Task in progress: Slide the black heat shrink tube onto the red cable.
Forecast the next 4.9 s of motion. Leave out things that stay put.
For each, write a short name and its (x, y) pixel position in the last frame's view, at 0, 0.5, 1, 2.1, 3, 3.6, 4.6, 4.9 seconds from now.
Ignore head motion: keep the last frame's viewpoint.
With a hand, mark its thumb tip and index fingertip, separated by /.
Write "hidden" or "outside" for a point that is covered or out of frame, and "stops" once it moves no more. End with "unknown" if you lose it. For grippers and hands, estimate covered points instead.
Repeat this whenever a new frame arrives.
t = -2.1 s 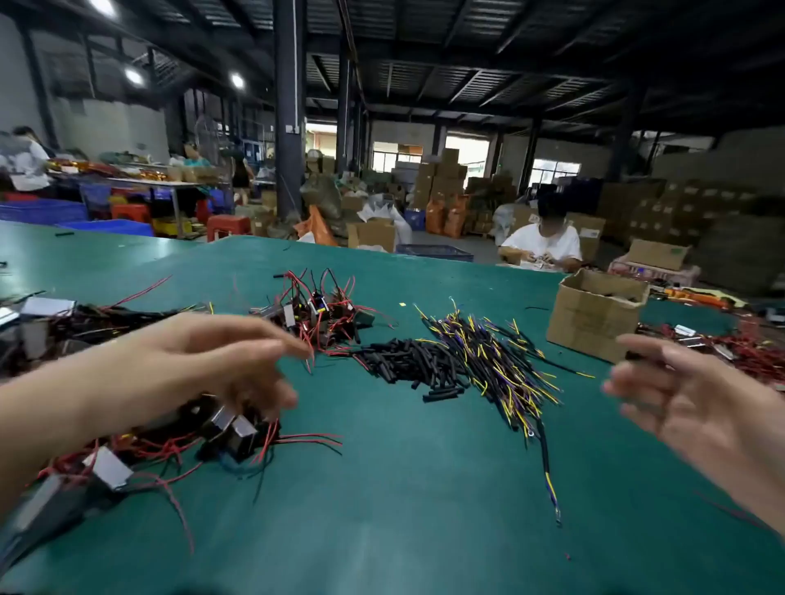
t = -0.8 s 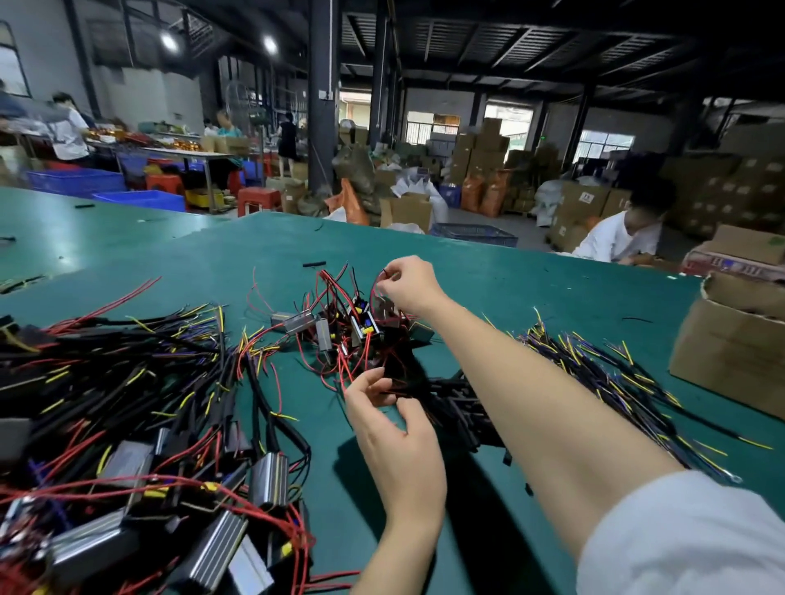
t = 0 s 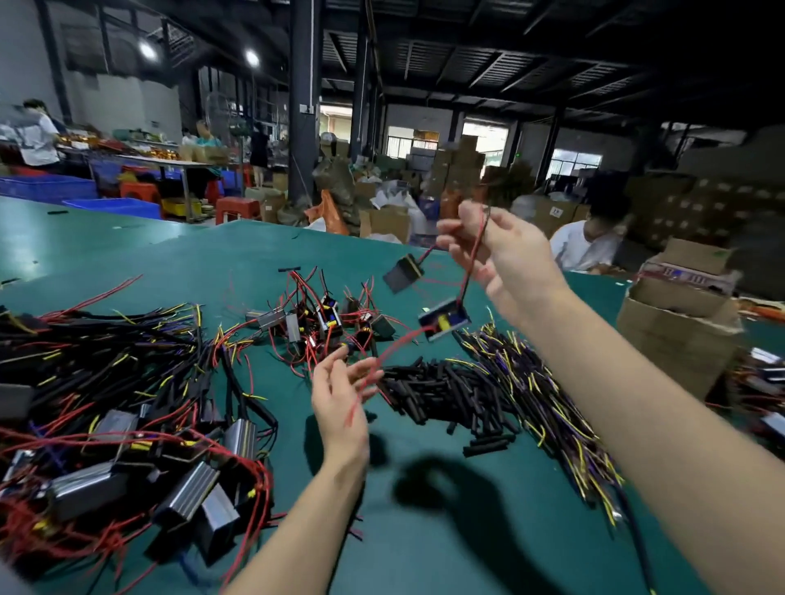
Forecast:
black component assembly with red wires: (435, 313) (477, 516) (474, 509) (446, 463) (446, 471) (443, 474) stops
left hand: (336, 360)/(349, 350) (476, 420)/(480, 419) (468, 421)/(475, 421) (470, 402)/(465, 420) (477, 417)/(480, 424) (480, 419)/(482, 432) (467, 411)/(468, 426) (462, 408)/(462, 422)
right hand: (461, 207)/(453, 214) (479, 407)/(479, 413) (504, 409)/(486, 407) (490, 420)/(482, 379) (491, 419)/(489, 420) (490, 418)/(487, 426) (547, 396)/(538, 403) (512, 412)/(506, 418)

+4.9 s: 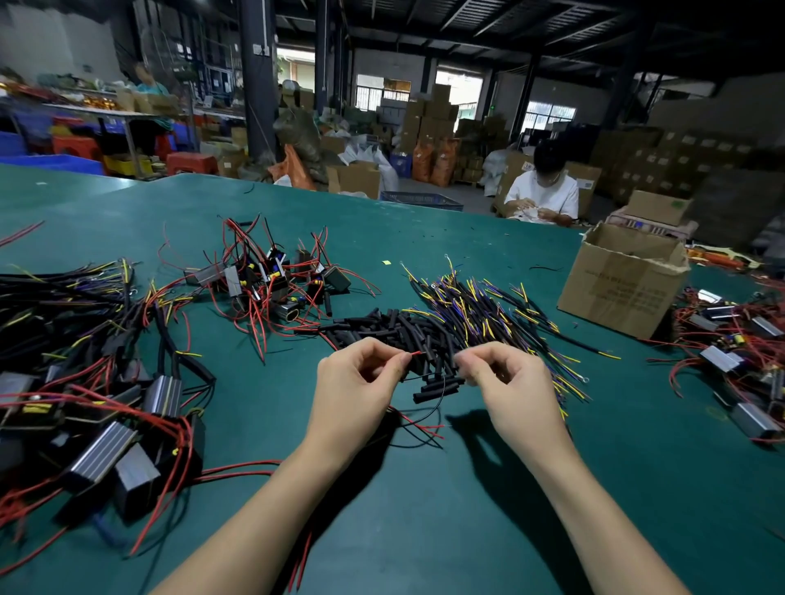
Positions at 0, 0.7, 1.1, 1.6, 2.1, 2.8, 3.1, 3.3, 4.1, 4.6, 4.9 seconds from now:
black heat shrink tube: hidden hidden hidden hidden (435, 386) (436, 384) (445, 385) (468, 353) (447, 343) (443, 344) (427, 353)
left hand: (407, 353)/(408, 367) (424, 364)/(424, 371) (423, 364)/(423, 372) (418, 362)/(418, 369) (400, 347)/(401, 357) (396, 342)/(400, 351) (395, 344)/(398, 353) (394, 346)/(398, 354) (400, 347)/(409, 354) (401, 350)/(409, 359) (398, 352)/(418, 363)
right hand: (460, 356)/(453, 361) (444, 368)/(442, 358) (448, 365)/(443, 367) (440, 366)/(438, 374) (480, 337)/(476, 348) (432, 384)/(428, 377) (444, 386)/(449, 383) (466, 361)/(462, 355) (464, 339)/(468, 334) (460, 341)/(461, 338) (440, 347)/(441, 343)

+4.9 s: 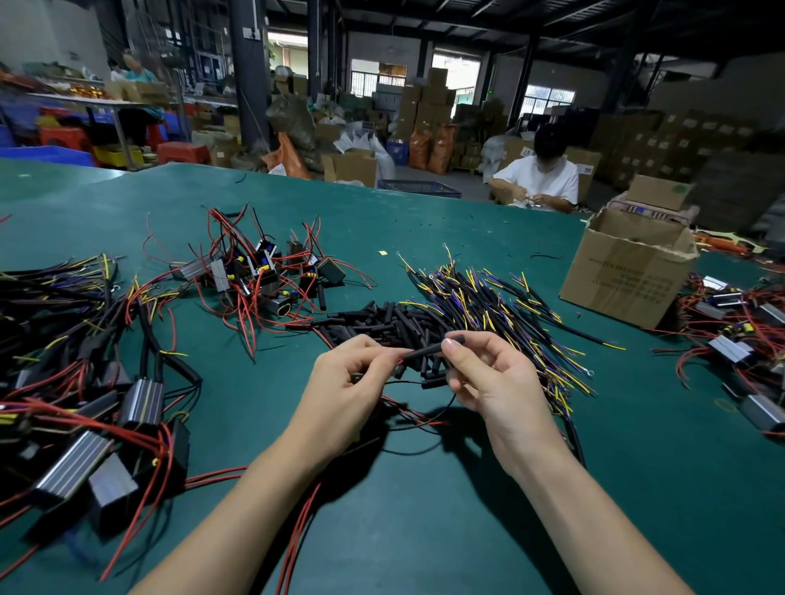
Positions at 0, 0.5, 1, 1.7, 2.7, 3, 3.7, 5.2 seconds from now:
black component assembly with red wires: (373, 422) (359, 430) (365, 427) (367, 428) (370, 449) (369, 432) (371, 430) (375, 422)
black heat shrink tube: (427, 351) (420, 356) (413, 366) (414, 364) (407, 377) (388, 362) (393, 361) (382, 357)
left hand: (396, 349)/(417, 361) (390, 374)/(395, 376) (408, 380)/(408, 373) (404, 372)/(397, 378) (446, 413)/(444, 374) (410, 368)/(420, 369) (410, 368)/(422, 365) (400, 358)/(407, 367)
right hand: (440, 343)/(441, 339) (439, 344)/(442, 343) (419, 364)/(422, 362) (435, 355)/(433, 355) (436, 347)/(432, 354) (469, 325)/(466, 316) (443, 360)/(434, 345) (444, 378)/(442, 363)

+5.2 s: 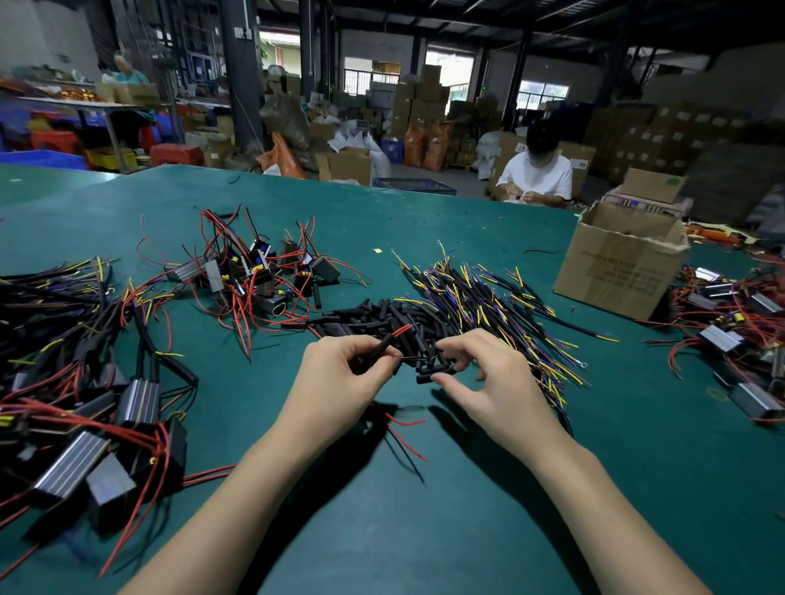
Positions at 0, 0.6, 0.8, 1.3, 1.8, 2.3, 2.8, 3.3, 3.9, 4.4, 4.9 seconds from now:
black heat shrink tube: (430, 378) (433, 376) (432, 378) (434, 381) (446, 384) (459, 340) (460, 339) (463, 336) (458, 340) (461, 337) (465, 337)
left hand: (394, 353)/(401, 362) (383, 346)/(391, 348) (383, 347)/(390, 351) (387, 351)/(393, 357) (387, 355)/(393, 361) (390, 356)/(398, 364) (394, 357)/(402, 364) (394, 356)/(402, 363) (391, 356)/(400, 365) (393, 355)/(396, 370) (393, 357)/(396, 373)
right hand: (439, 373)/(436, 358) (439, 359)/(435, 354) (435, 366)/(429, 362) (444, 368)/(431, 362) (457, 369)/(445, 362) (460, 336)/(457, 332) (457, 337)/(456, 333) (461, 335)/(460, 330) (457, 337)/(456, 333) (461, 335)/(460, 331) (465, 334)/(462, 329)

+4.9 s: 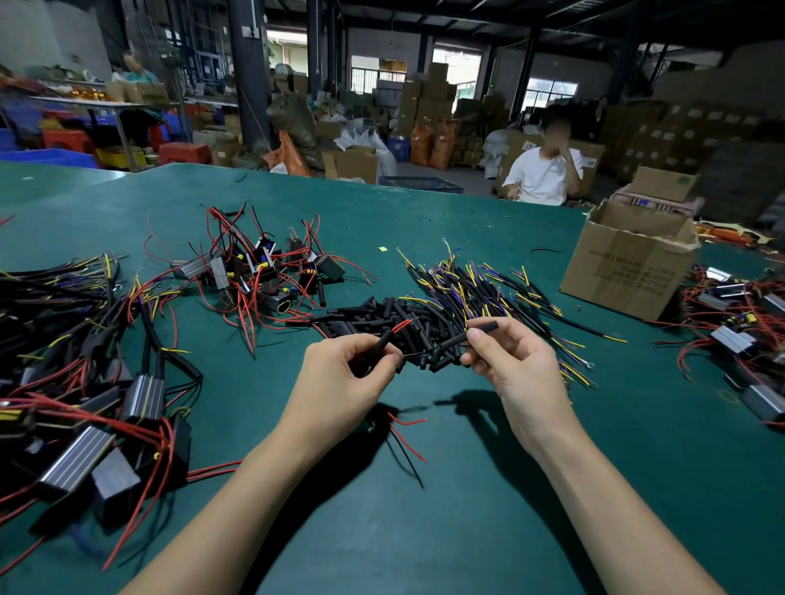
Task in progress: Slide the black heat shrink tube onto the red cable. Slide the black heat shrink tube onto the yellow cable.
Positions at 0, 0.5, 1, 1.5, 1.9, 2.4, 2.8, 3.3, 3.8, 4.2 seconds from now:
black component assembly with red wires: (377, 418) (375, 417) (365, 410) (373, 413) (382, 413) (387, 419) (380, 420) (375, 432) (369, 435) (374, 426)
black heat shrink tube: (378, 347) (377, 345) (364, 339) (371, 340) (404, 345) (393, 348) (380, 346) (377, 351) (361, 346) (368, 338)
black heat shrink tube: (467, 335) (459, 341) (449, 335) (442, 336) (445, 342) (430, 355) (415, 357) (405, 365) hidden hidden
black cable with yellow and purple wires: hidden hidden hidden hidden hidden hidden hidden hidden (526, 394) (544, 376)
left hand: (395, 354)/(398, 370) (394, 352)/(396, 369) (389, 341)/(391, 349) (395, 346)/(399, 352) (416, 366)/(408, 358) (421, 370)/(385, 369) (399, 368)/(378, 374) (416, 356)/(423, 354) (393, 334)/(395, 354) (373, 322)/(380, 333)
right hand: (468, 332)/(465, 327) (456, 339)/(453, 334) (453, 334)/(443, 337) (443, 336)/(438, 339) (439, 339)/(436, 342) (414, 359)/(409, 359) (437, 346)/(422, 345) (419, 353)/(413, 358) (507, 330)/(507, 334) (494, 301)/(494, 307)

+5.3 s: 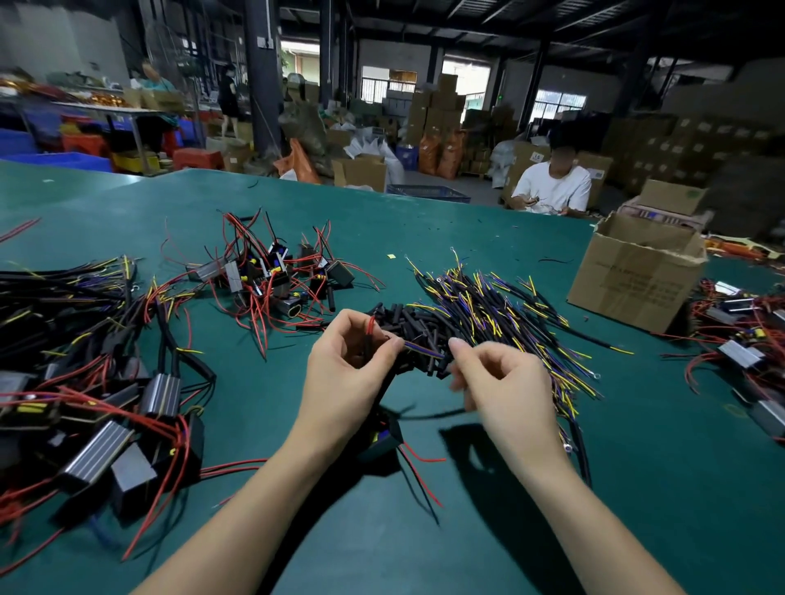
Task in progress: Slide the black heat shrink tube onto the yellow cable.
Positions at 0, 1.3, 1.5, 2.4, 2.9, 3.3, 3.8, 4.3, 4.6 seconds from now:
black component assembly with red wires: (379, 439) (380, 445) (380, 450) (383, 457) (385, 462) (385, 463) (389, 465) stops
black heat shrink tube: (368, 348) (361, 352) (367, 356) (364, 360) (373, 362) (370, 363) (387, 368) (372, 363) (374, 364)
black heat shrink tube: (384, 388) (389, 385) (398, 390) (399, 392) (409, 395) (409, 395) (416, 396) (408, 399) (408, 401)
left hand: (402, 341)/(382, 342) (400, 344)/(368, 342) (413, 351)/(376, 343) (410, 361)/(370, 354) (431, 362)/(382, 359) (422, 360)/(376, 363) (427, 359)/(386, 366) (419, 360)/(381, 358) (421, 368)/(383, 358)
right hand: (452, 341)/(452, 376) (500, 343)/(491, 393) (492, 356)/(479, 373) (437, 369)/(429, 371) (441, 355)/(436, 354) (431, 372)/(429, 370) (436, 375)/(436, 378) (444, 366)/(436, 363) (437, 367)/(429, 362)

